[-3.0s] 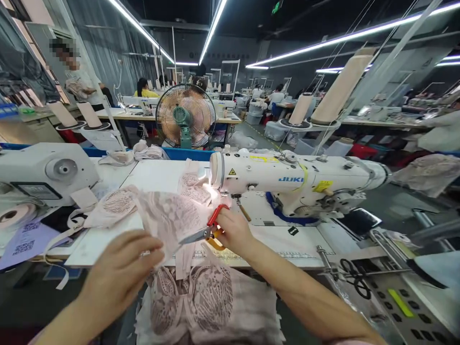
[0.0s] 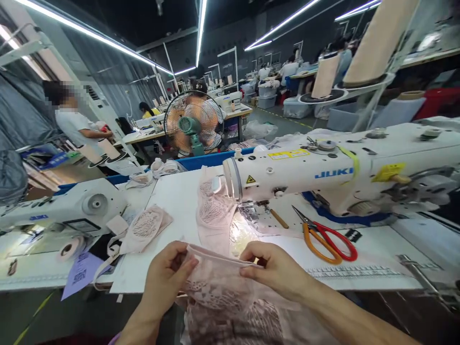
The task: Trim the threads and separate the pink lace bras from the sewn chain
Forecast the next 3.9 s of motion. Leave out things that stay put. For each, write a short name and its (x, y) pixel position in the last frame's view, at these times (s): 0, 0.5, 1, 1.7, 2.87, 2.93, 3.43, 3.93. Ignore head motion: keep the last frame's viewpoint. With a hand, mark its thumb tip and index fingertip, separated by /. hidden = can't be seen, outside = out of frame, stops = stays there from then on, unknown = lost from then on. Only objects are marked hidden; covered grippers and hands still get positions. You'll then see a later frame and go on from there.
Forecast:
pink lace bra: (216, 283) (214, 287) (217, 304) (228, 312) (206, 298) (206, 299) (209, 305) (213, 294)
left hand: (196, 257)/(194, 255) (194, 257)/(195, 264) (194, 266)/(187, 263) (216, 257)/(212, 267) (191, 272)/(183, 272) (190, 273)/(182, 272) (191, 266)/(183, 267) (247, 336)/outside
right hand: (240, 272)/(242, 271) (243, 283)/(249, 278) (236, 308)/(240, 298) (251, 303)/(259, 303) (234, 296)/(234, 301) (235, 299)/(236, 306) (236, 300)/(235, 308) (232, 262)/(231, 260)

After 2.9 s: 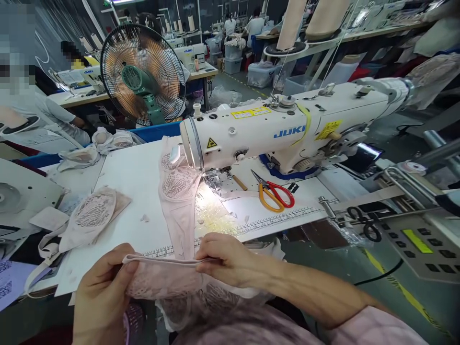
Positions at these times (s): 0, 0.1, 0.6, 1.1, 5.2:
pink lace bra: (164, 280) (164, 281) (168, 284) (174, 270) (64, 247)
left hand: (144, 259)/(133, 262) (143, 260)/(133, 262) (144, 253)/(136, 256) (208, 294)/(217, 300) (172, 236)/(181, 227)
right hand: (194, 267)/(196, 270) (195, 270)/(198, 274) (198, 268)/(197, 276) (193, 234)/(193, 232) (246, 288)/(248, 292)

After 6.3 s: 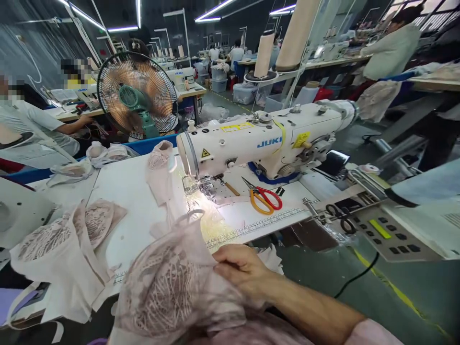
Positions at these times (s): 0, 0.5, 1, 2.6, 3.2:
pink lace bra: (172, 287) (153, 300) (178, 291) (163, 319) (200, 285)
right hand: (213, 266)/(207, 271) (189, 285)/(194, 286) (180, 298)/(191, 301) (190, 277)/(188, 275) (197, 257)/(203, 263)

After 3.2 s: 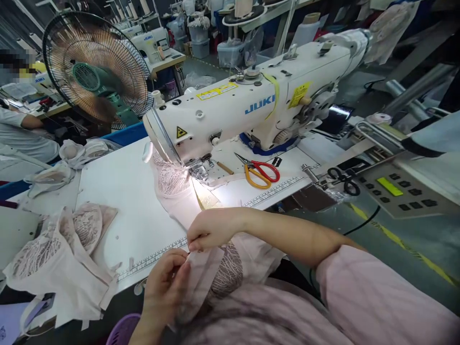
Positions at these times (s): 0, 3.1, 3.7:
red and orange scissors: (258, 171) hidden (254, 239)
pink lace bra: (198, 278) (189, 292) (205, 285)
left hand: (185, 259)/(187, 272) (183, 265)/(177, 274) (179, 288)/(182, 287)

